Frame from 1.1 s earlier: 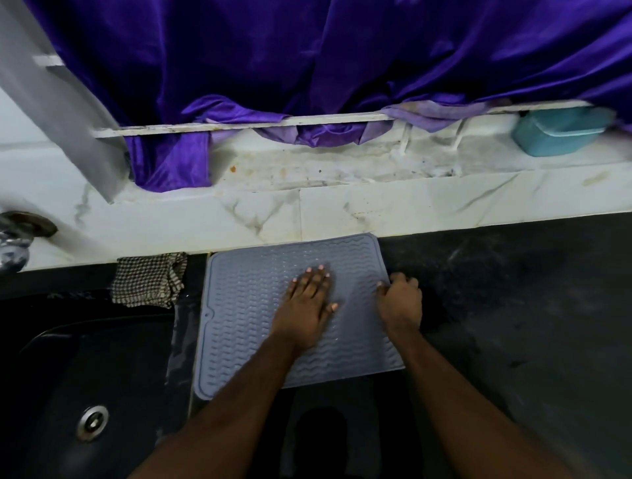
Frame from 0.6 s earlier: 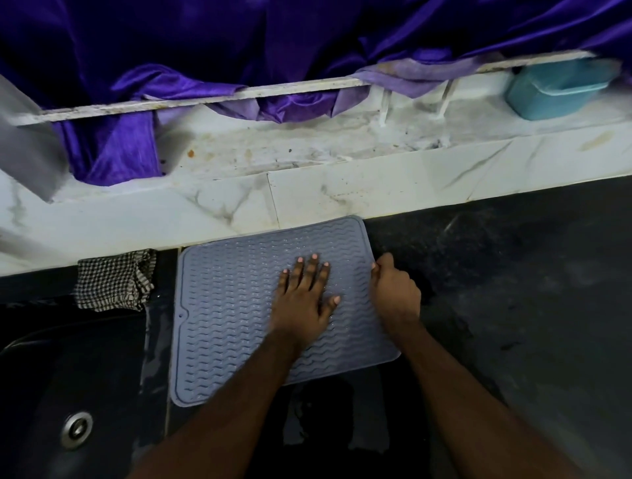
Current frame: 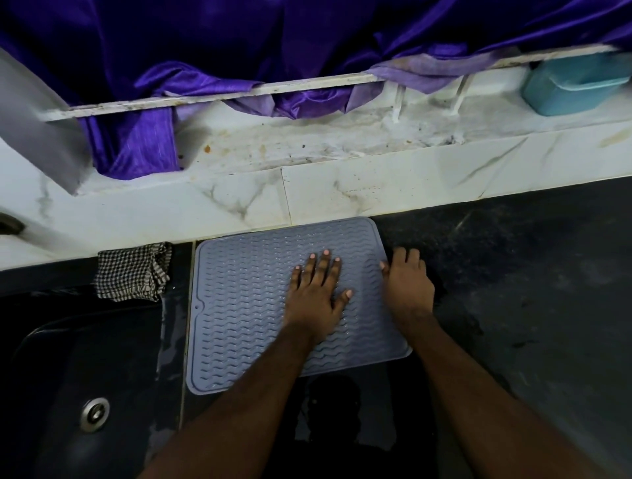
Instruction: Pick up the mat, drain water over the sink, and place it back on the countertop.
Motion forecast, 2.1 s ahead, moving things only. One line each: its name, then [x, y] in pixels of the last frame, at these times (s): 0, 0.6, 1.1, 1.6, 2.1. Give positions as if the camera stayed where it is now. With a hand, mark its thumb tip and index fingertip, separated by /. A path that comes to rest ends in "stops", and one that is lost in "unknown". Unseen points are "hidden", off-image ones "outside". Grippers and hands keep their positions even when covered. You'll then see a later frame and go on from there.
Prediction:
left hand: [347, 288]/[334, 256] [282, 285]/[256, 262] [273, 282]/[249, 259] [247, 298]/[219, 281] [234, 304]/[216, 288]
right hand: [385, 261]/[397, 257] [301, 285]/[311, 258] [295, 285]/[303, 257] [269, 296]/[275, 267] [254, 296]/[260, 267]

